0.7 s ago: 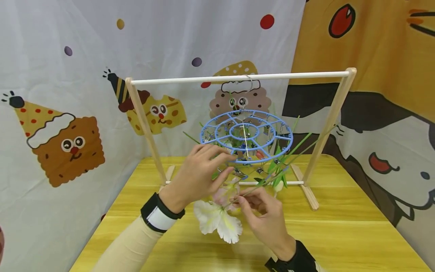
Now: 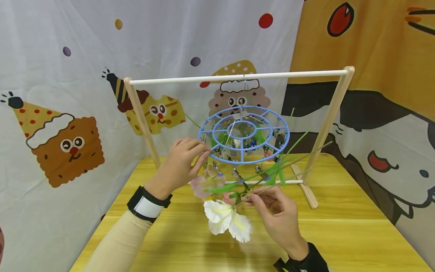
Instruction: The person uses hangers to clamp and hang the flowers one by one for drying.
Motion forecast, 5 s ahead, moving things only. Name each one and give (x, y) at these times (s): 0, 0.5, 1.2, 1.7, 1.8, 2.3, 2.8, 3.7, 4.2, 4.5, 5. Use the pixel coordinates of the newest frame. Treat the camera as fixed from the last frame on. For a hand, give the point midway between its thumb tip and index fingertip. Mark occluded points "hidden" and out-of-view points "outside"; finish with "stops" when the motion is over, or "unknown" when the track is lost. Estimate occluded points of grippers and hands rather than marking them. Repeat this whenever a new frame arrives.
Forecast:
white artificial flower with green stem: (228, 218) (232, 219) (232, 220) (234, 217) (234, 218) (234, 216) (235, 214) (234, 213) (230, 212) (230, 210) (226, 207)
left hand: (211, 155) (200, 138) (230, 158) (214, 152) (210, 151) (202, 143) (190, 154) (235, 177) (237, 169) stops
right hand: (256, 198) (256, 199) (255, 202) (258, 200) (258, 199) (258, 198) (262, 194) (252, 185) (252, 184) stops

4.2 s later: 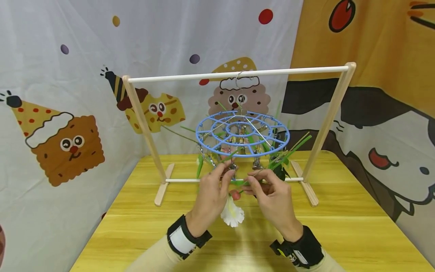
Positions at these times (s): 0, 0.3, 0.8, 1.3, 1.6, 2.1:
white artificial flower with green stem: (230, 211) (230, 209) (226, 206) (221, 202) (221, 202) (221, 207)

